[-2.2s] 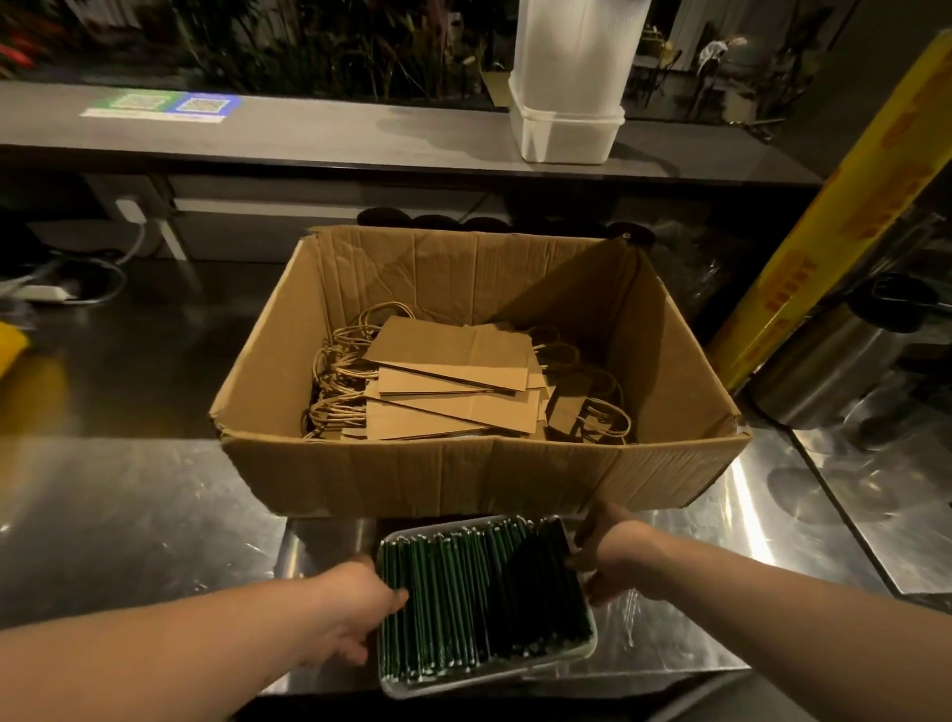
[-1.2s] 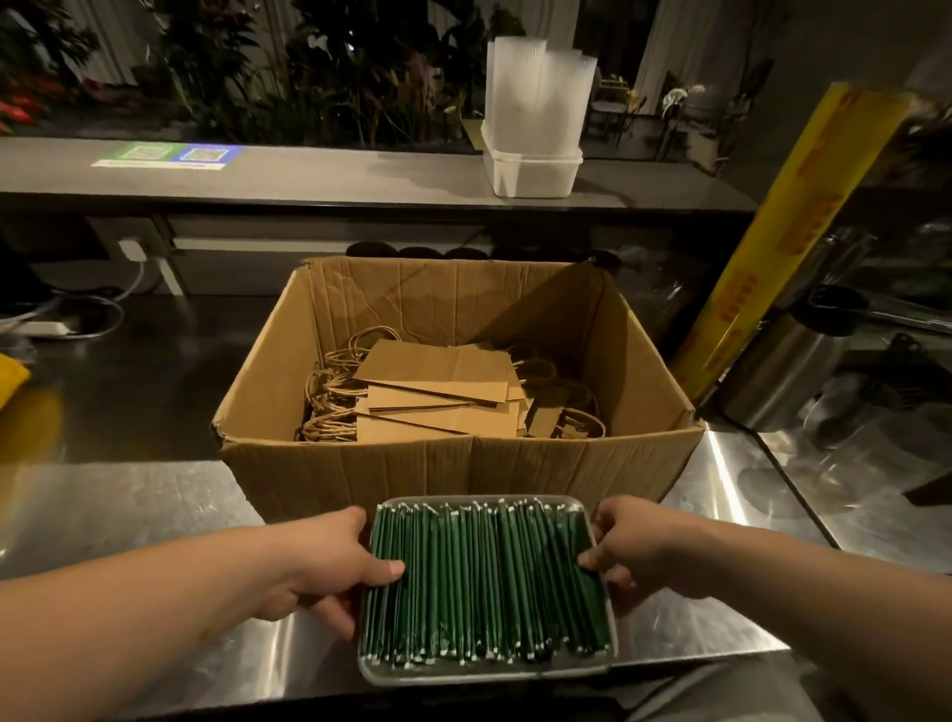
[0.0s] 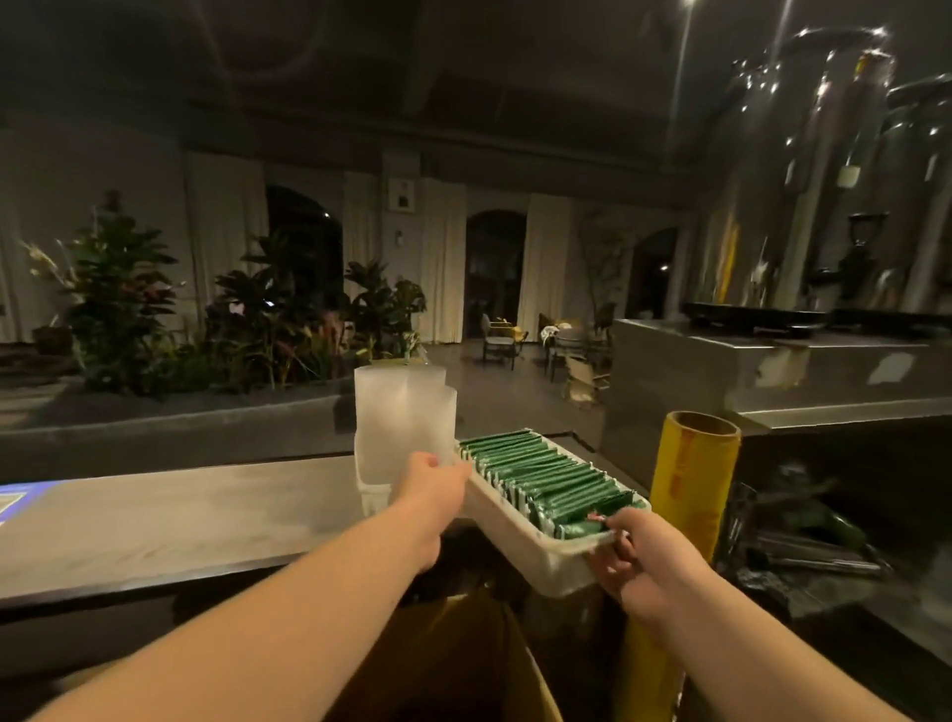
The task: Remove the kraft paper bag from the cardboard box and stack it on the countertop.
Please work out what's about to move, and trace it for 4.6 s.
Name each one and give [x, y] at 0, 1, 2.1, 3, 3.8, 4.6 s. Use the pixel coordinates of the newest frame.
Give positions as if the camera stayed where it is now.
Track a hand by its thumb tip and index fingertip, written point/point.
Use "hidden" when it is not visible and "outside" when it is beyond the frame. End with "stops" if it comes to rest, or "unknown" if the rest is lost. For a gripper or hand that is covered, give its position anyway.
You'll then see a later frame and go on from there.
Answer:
white plastic container of green-wrapped chopsticks: [544, 503] [508, 465] stops
left hand: [464, 468]/[449, 467] [477, 470]/[487, 480] outside outside outside outside
right hand: [597, 531]/[595, 530] [520, 463]/[515, 475] outside outside outside outside

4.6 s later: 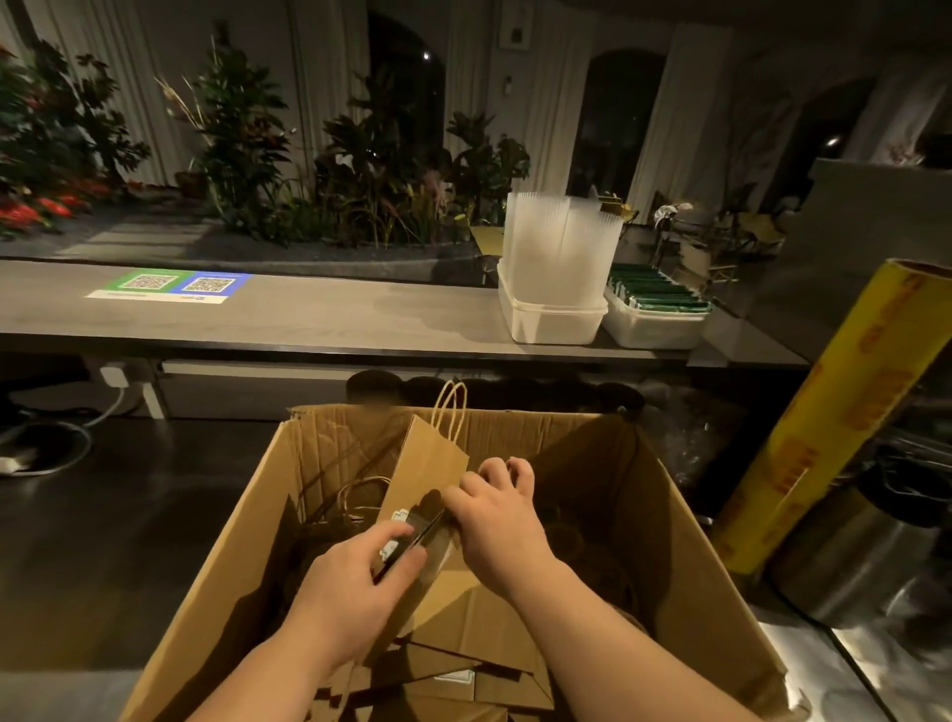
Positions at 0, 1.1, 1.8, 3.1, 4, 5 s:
stack of kraft paper bags: [412, 506] [341, 476] [359, 498] [316, 480] [325, 498] [335, 485]
kraft paper bag: [443, 521] [347, 479] hidden hidden hidden hidden
kraft paper bag: hidden [436, 601] [412, 487] hidden hidden hidden
kraft paper bag: hidden hidden hidden [450, 572] [481, 476] [337, 485]
left hand: [421, 541]/[421, 511] [329, 518]/[289, 441] [377, 522]/[353, 489] [304, 517]/[279, 473] [317, 517]/[276, 462] [324, 509]/[303, 475]
right hand: [452, 519]/[440, 499] [504, 646]/[464, 561] [433, 525]/[437, 512] [499, 638]/[477, 561] [521, 477]/[507, 474] [466, 662]/[467, 603]

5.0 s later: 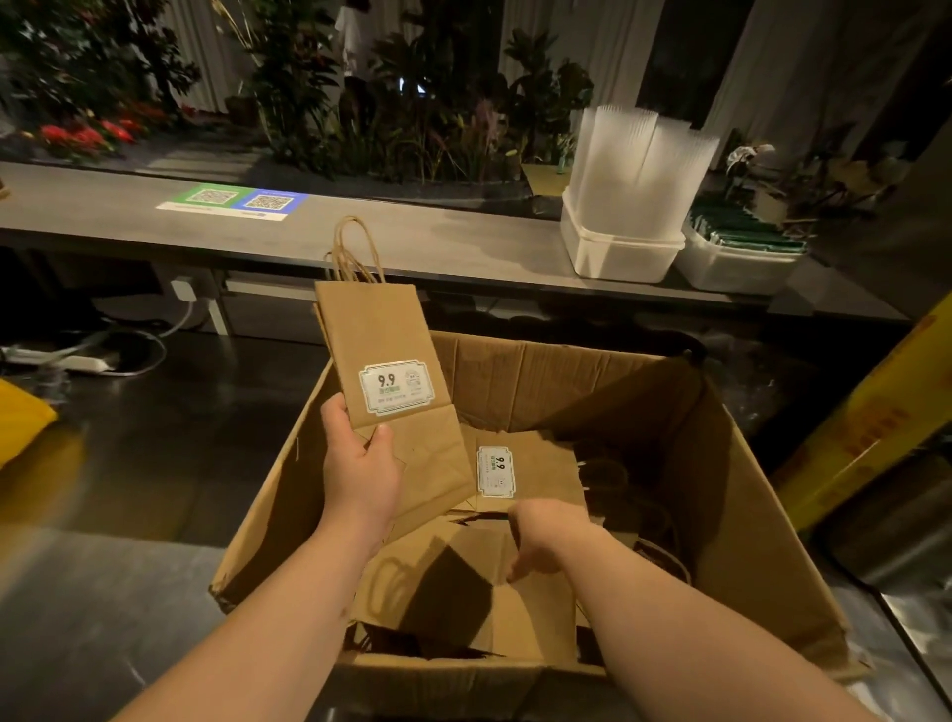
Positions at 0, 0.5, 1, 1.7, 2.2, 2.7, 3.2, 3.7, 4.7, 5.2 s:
stack of kraft paper bags: [396, 399] [391, 406] [408, 437] [392, 393] [376, 400] [411, 418] [429, 420] [401, 404] [400, 423] [433, 435]
kraft paper bag: [469, 588] [521, 420] [444, 410] [393, 390] [373, 399] [410, 412] hidden hidden hidden hidden
kraft paper bag: hidden hidden hidden [487, 526] [522, 466] [495, 402] [432, 417] [401, 404] [400, 420] hidden
kraft paper bag: [503, 472] [503, 472] [503, 472] [503, 472] [503, 472] [501, 498] [500, 517] [499, 532] [520, 396] [454, 438]
left hand: [385, 421]/[366, 386] [380, 424]/[352, 383] [413, 428]/[402, 383] [377, 415]/[351, 379] [364, 420]/[332, 384] [402, 423]/[388, 386] [411, 428]/[390, 387] [386, 421]/[360, 386] [384, 428]/[358, 388] [409, 424]/[394, 391]
right hand: [508, 575]/[510, 525] [553, 433]/[551, 427] [451, 436]/[488, 383] [505, 548]/[486, 471] [560, 447]/[555, 442] [529, 420]/[549, 370] [491, 424]/[498, 411] [504, 520]/[491, 502] [564, 390]/[548, 368] [509, 441]/[484, 425]

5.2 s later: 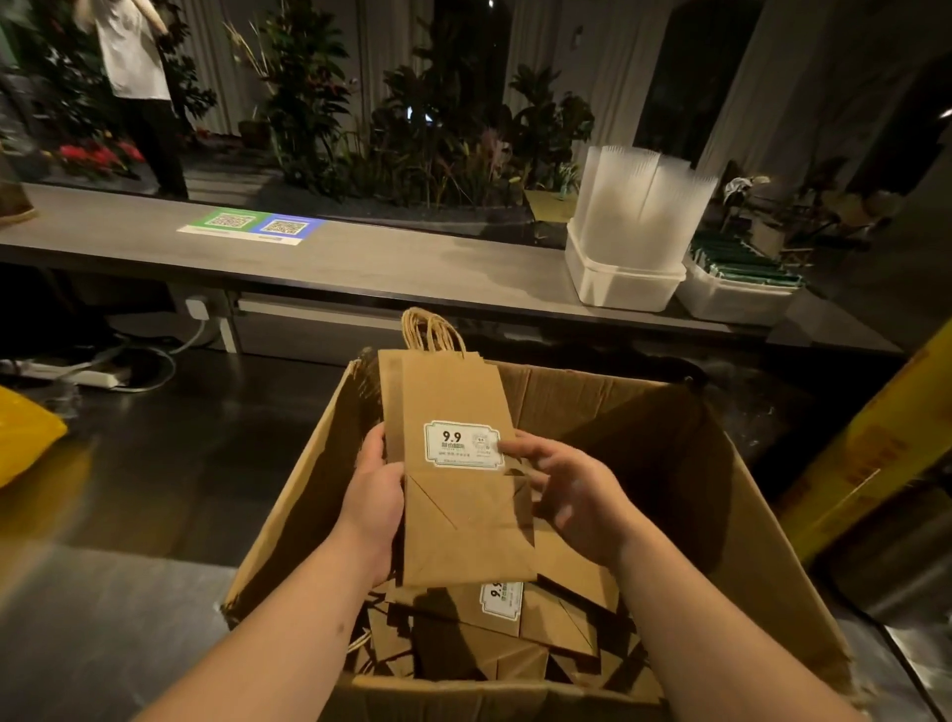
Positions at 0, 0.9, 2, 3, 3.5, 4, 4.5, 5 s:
stack of kraft paper bags: [443, 459] [390, 426] [437, 468] [383, 429] [420, 450] [432, 436] [394, 424] [404, 439]
kraft paper bag: [466, 462] [390, 426] hidden hidden hidden hidden hidden hidden
kraft paper bag: [519, 509] [510, 495] [445, 470] [383, 428] [399, 446] hidden hidden hidden
kraft paper bag: hidden hidden hidden [554, 454] [473, 444] [433, 433] [394, 422] [405, 434]
kraft paper bag: hidden hidden hidden hidden hidden hidden [509, 541] [538, 410]
left hand: [420, 447]/[406, 414] [380, 440]/[347, 404] [432, 458]/[410, 424] [372, 435]/[341, 412] [423, 434]/[409, 408] [412, 443]/[391, 406] [382, 436]/[352, 406] [392, 445]/[366, 408]
right hand: [518, 466]/[493, 449] [572, 541]/[546, 519] [475, 463]/[486, 425] [578, 446]/[582, 421] [497, 435]/[495, 423] [517, 431]/[522, 417] [549, 556]/[522, 524] [574, 414]/[566, 399]

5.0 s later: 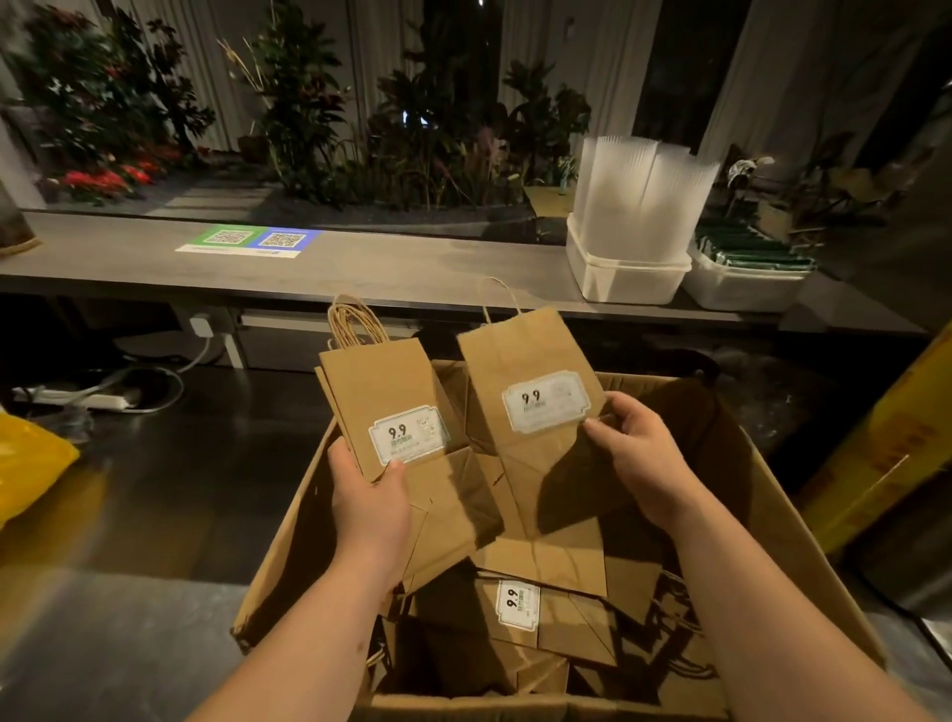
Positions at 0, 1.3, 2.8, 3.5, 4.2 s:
stack of kraft paper bags: [409, 450] [403, 438] [463, 472] [301, 359] [276, 354]
kraft paper bag: [544, 414] [403, 435] hidden hidden hidden
kraft paper bag: hidden [531, 532] [474, 470] [306, 365] [276, 361]
left hand: [397, 457]/[368, 421] [392, 451]/[365, 421] [418, 442]/[422, 419] [271, 408]/[230, 354] [266, 408]/[213, 356]
right hand: [582, 416]/[572, 400] [540, 608]/[528, 514] [499, 487]/[495, 442] [335, 391]/[355, 348] [304, 378]/[326, 324]

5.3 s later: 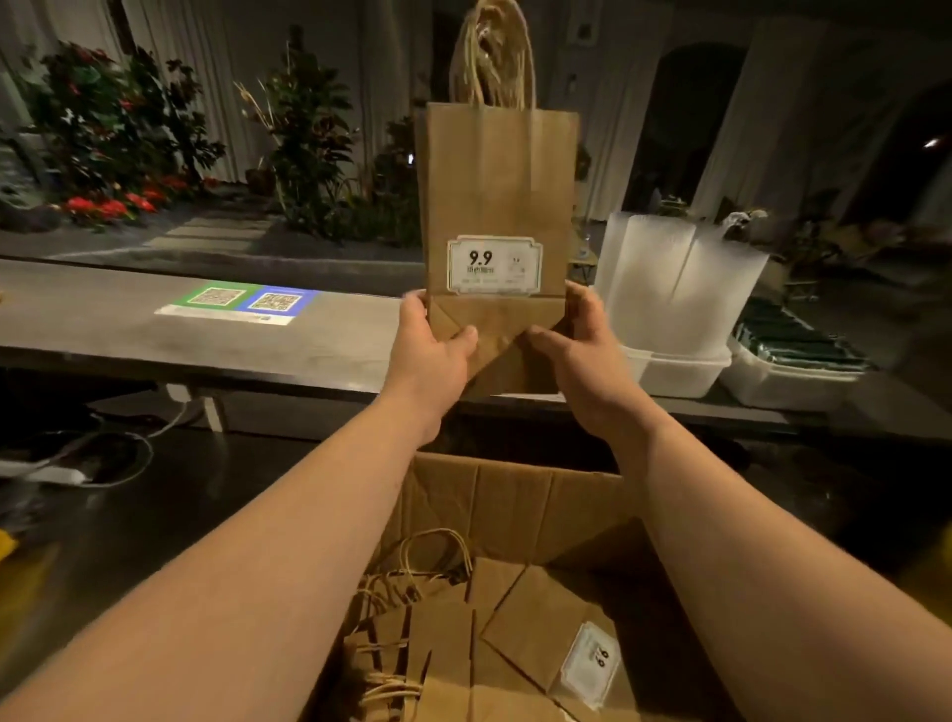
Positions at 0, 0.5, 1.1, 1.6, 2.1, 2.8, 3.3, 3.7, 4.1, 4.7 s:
stack of kraft paper bags: [497, 250] [513, 327] [516, 332] [519, 347] stops
kraft paper bag: [497, 250] [513, 327] [516, 332] [520, 344] stops
kraft paper bag: [573, 652] [573, 652] [573, 652] [575, 658] [577, 669] [414, 572] [417, 577] [430, 554] [449, 641] [392, 577]
kraft paper bag: hidden hidden hidden hidden hidden [558, 672] [579, 597] [469, 620] [468, 646] [405, 581]
kraft paper bag: outside outside outside outside outside outside outside outside outside [472, 712]
left hand: [470, 326]/[449, 297] [493, 349]/[489, 345] [501, 336]/[478, 343] [520, 567]/[520, 566] [518, 659]/[516, 549] [393, 588]/[389, 551] [396, 597]/[362, 516] [456, 628]/[415, 553] [411, 590]/[423, 555] [389, 596]/[378, 558]
right hand: [523, 326]/[548, 279] [531, 348]/[540, 348] [543, 341]/[573, 340] [584, 703]/[615, 591] [610, 694]/[537, 601] outside/[586, 635] [611, 642]/[593, 613] [529, 628]/[517, 597] [518, 659]/[483, 610] outside/[484, 682]

